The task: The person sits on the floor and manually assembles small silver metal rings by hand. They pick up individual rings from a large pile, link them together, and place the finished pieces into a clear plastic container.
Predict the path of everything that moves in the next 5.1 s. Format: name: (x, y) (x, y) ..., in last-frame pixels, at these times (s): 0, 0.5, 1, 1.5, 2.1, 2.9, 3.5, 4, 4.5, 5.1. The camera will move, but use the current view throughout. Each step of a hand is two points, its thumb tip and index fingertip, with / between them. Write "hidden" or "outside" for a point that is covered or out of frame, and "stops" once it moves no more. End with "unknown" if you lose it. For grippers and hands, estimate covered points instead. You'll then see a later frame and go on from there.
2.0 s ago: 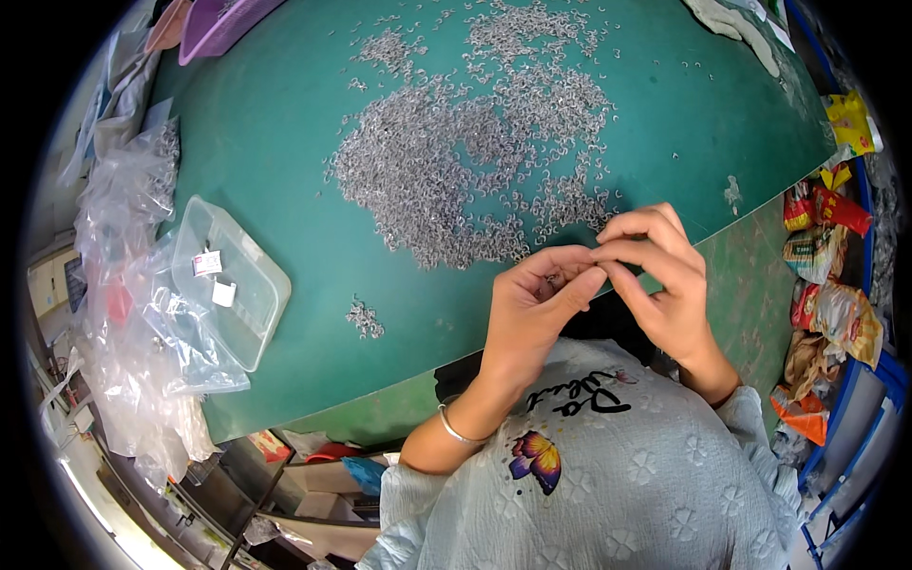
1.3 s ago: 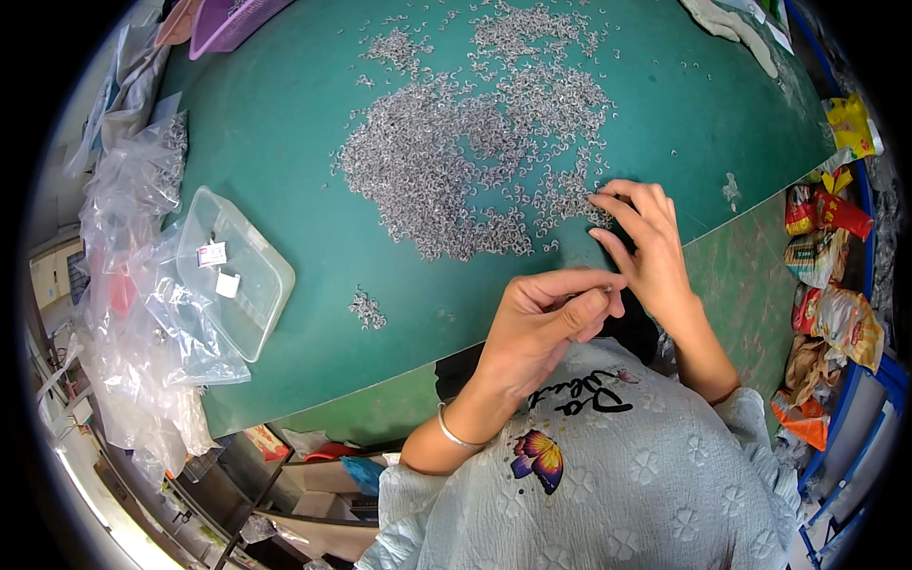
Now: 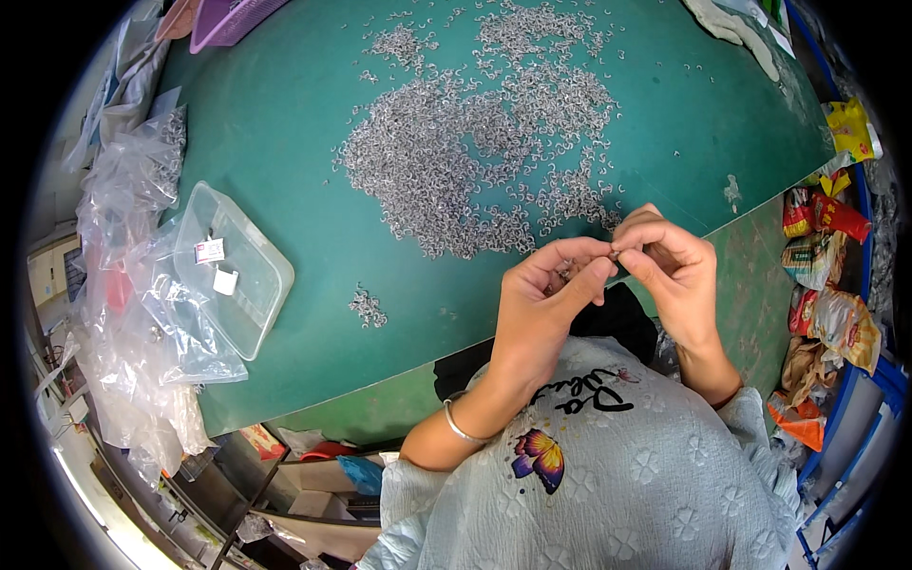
handful of silver rings: (567, 271) (572, 281) (573, 288) hidden hidden (563, 273) (561, 268) (559, 269) (498, 255) (343, 313)
small silver ring: (614, 254) (623, 277) (625, 285) (608, 271) hidden hidden hidden hidden hidden hidden
small silver ring: hidden hidden hidden hidden (599, 207) (609, 253) (608, 255) (606, 253) hidden hidden
left hand: (597, 267)/(606, 243) (609, 279)/(616, 265) (613, 292)/(619, 270) (588, 274)/(605, 267) (552, 258)/(577, 243) (597, 267)/(602, 249) (599, 264)/(599, 244) (600, 265)/(599, 237) (528, 226)/(527, 207) (342, 315)/(333, 287)
right hand: (615, 258)/(611, 244) (614, 286)/(622, 266) (615, 290)/(625, 274) (615, 273)/(615, 255) (604, 212)/(607, 202) (614, 248)/(611, 229) (606, 266)/(607, 245) (605, 256)/(609, 246) (580, 241)/(580, 201) (581, 223)/(582, 199)

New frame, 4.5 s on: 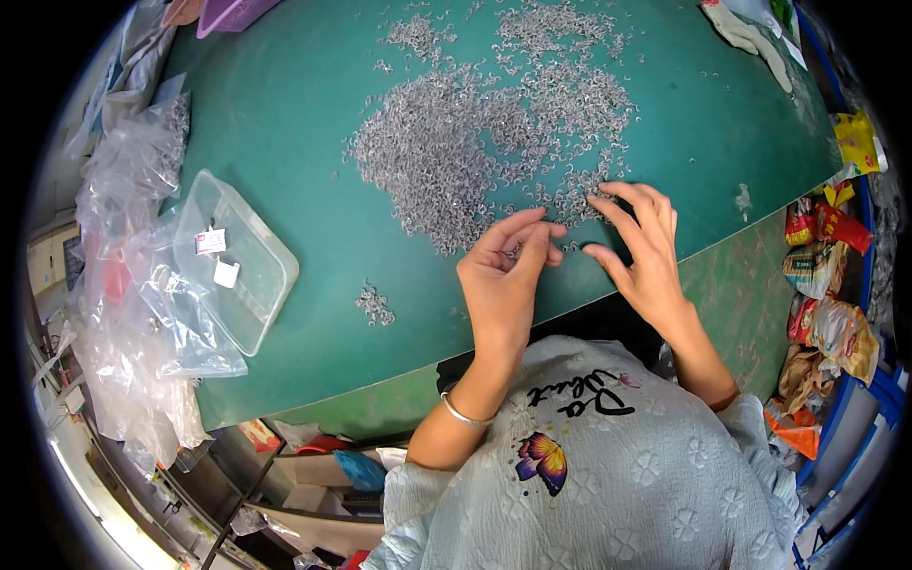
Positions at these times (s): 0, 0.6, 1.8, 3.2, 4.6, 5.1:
handful of silver rings: (512, 255) (350, 310) hidden hidden hidden hidden
small silver ring: hidden hidden hidden (575, 236) (574, 273) hidden
left hand: (543, 227)/(543, 207) (349, 311)/(340, 283) (500, 265)/(510, 223) (534, 262)/(536, 247) (534, 290)/(532, 270) (519, 289)/(516, 268)
right hand: (593, 243)/(596, 204) (595, 226)/(598, 202) (620, 165)/(620, 147) (588, 243)/(587, 233) (571, 280)/(574, 265) (586, 269)/(588, 256)

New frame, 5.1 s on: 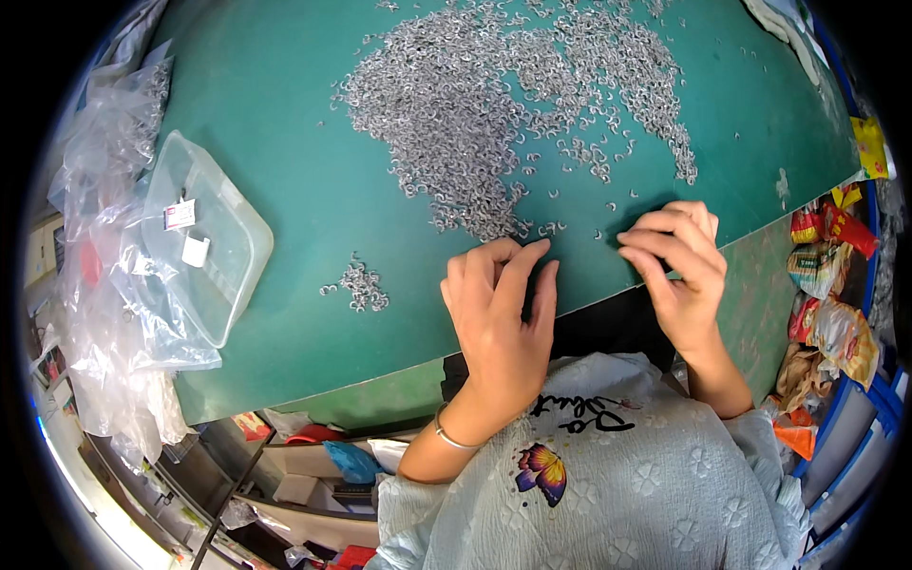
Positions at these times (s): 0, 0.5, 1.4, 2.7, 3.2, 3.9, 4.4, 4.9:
small silver ring: hidden hidden hidden hidden hidden (613, 230) (610, 229) (638, 254)
left hand: (542, 270)/(542, 243) (577, 264)/(584, 228) (548, 221)/(543, 190) (552, 225)/(558, 206) (555, 223)/(560, 198) (579, 224)/(588, 196) (586, 227)/(589, 209) (621, 266)/(623, 242)
right hand: (621, 250)/(626, 233) (645, 215)/(645, 185) (619, 227)/(624, 216) (644, 217)/(641, 193) (630, 214)/(637, 191) (636, 251)/(635, 237) (619, 236)/(625, 220) (637, 256)/(647, 243)

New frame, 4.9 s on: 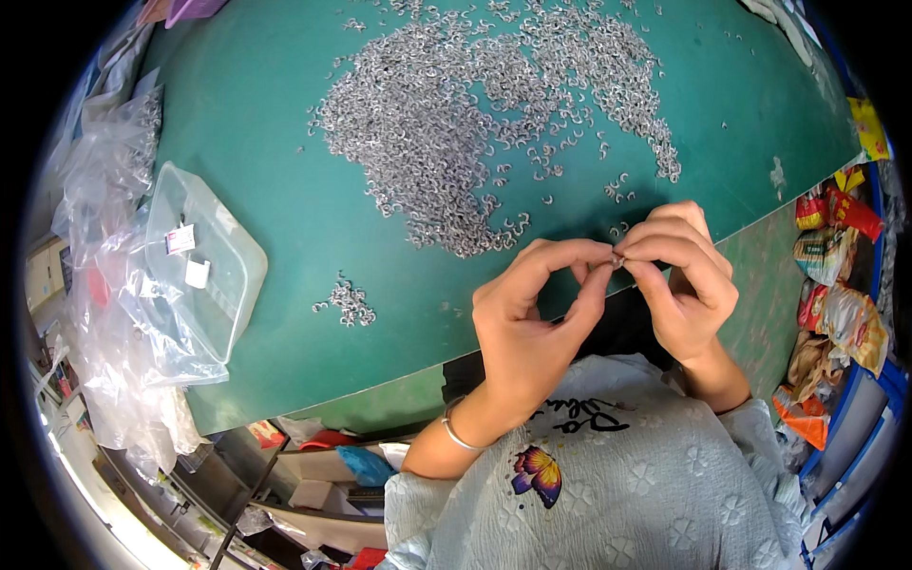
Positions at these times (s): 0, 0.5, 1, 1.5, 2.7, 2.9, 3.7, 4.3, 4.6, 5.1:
small silver ring: (618, 259) (632, 277) (627, 281) (629, 287) hidden hidden hidden hidden hidden hidden
left hand: (601, 273)/(600, 249) (604, 289)/(592, 237) (607, 289)/(591, 234) (608, 289)/(597, 249) (560, 233)/(563, 212) (542, 222)/(544, 200) (598, 211)/(600, 197) (582, 227)/(588, 202) (599, 210)/(602, 192) (589, 229)/(596, 218)
right hand: (618, 261)/(627, 248) (624, 270)/(634, 258) (622, 280)/(636, 267) unknown

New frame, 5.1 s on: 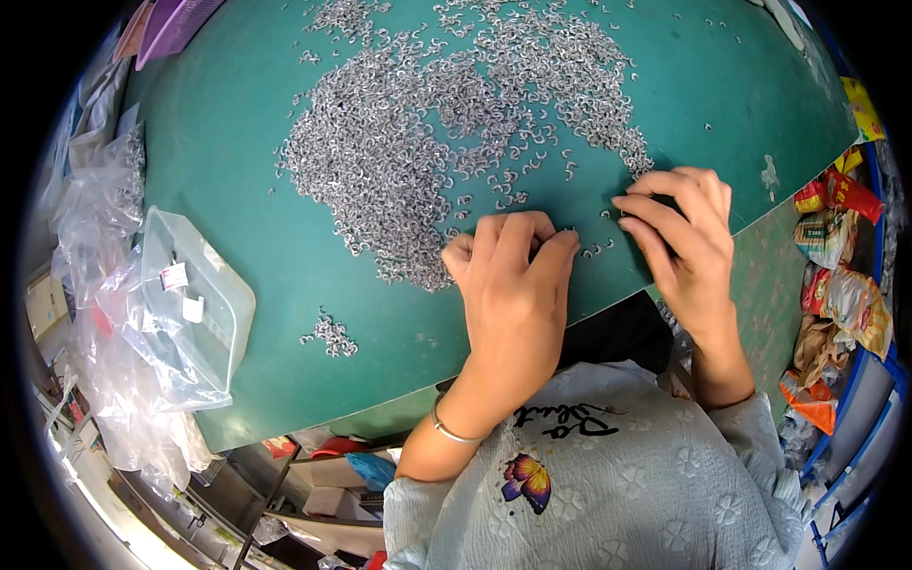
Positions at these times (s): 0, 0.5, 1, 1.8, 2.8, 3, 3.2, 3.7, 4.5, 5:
small silver ring: hidden (625, 234) (642, 270) (634, 268) hidden hidden hidden hidden hidden hidden
left hand: (562, 250)/(567, 239) (582, 261)/(587, 232) (618, 284)/(621, 260) (608, 281)/(609, 256) (490, 268)/(492, 237) (463, 279)/(469, 244) (510, 270)/(523, 236) (533, 292)/(553, 257) (439, 280)/(434, 252) (435, 336)/(416, 318)
right hand: (621, 223)/(623, 206) (617, 245)/(628, 230) (634, 279)/(635, 267) (623, 274)/(640, 256) (636, 226)/(638, 193) (632, 234)/(633, 207) (627, 240)/(625, 220) (605, 254)/(596, 231) (569, 276)/(560, 236) (520, 303)/(501, 287)

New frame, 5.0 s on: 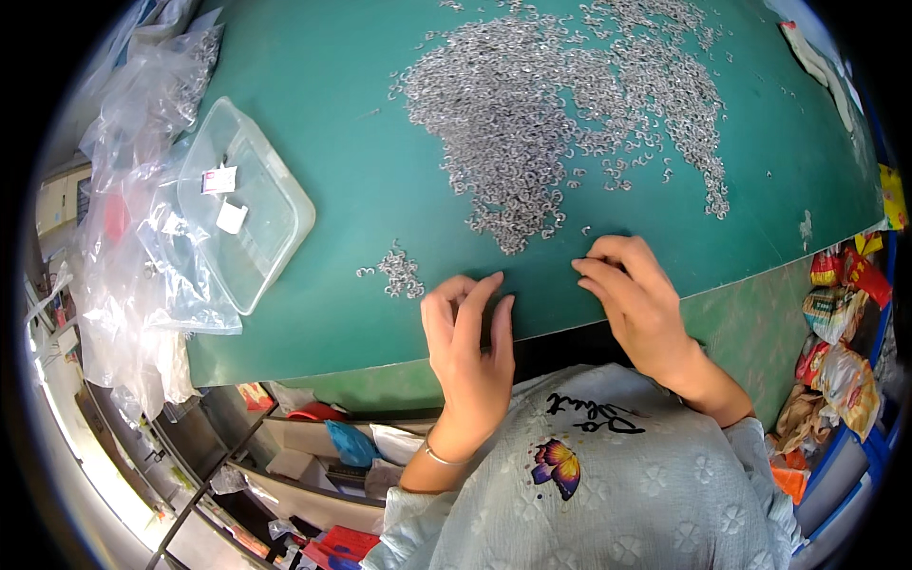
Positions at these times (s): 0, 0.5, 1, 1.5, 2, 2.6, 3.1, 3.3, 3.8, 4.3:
left hand: (500, 300)/(493, 275) (518, 318)/(509, 287) (577, 303)/(575, 270) (469, 284)/(462, 267) (517, 253)/(503, 216) (556, 246)/(548, 196) (563, 280)/(580, 244) (560, 275)/(577, 241) (573, 267)/(585, 243) (564, 265)/(567, 242)
right hand: (588, 286)/(581, 264) (588, 289)/(585, 260) (589, 284)/(585, 273) (520, 262)/(498, 234) (605, 207)/(594, 191) (648, 210)/(645, 178) (631, 296)/(633, 233) (630, 291)/(639, 220) (663, 239)/(673, 217) (660, 248)/(668, 234)

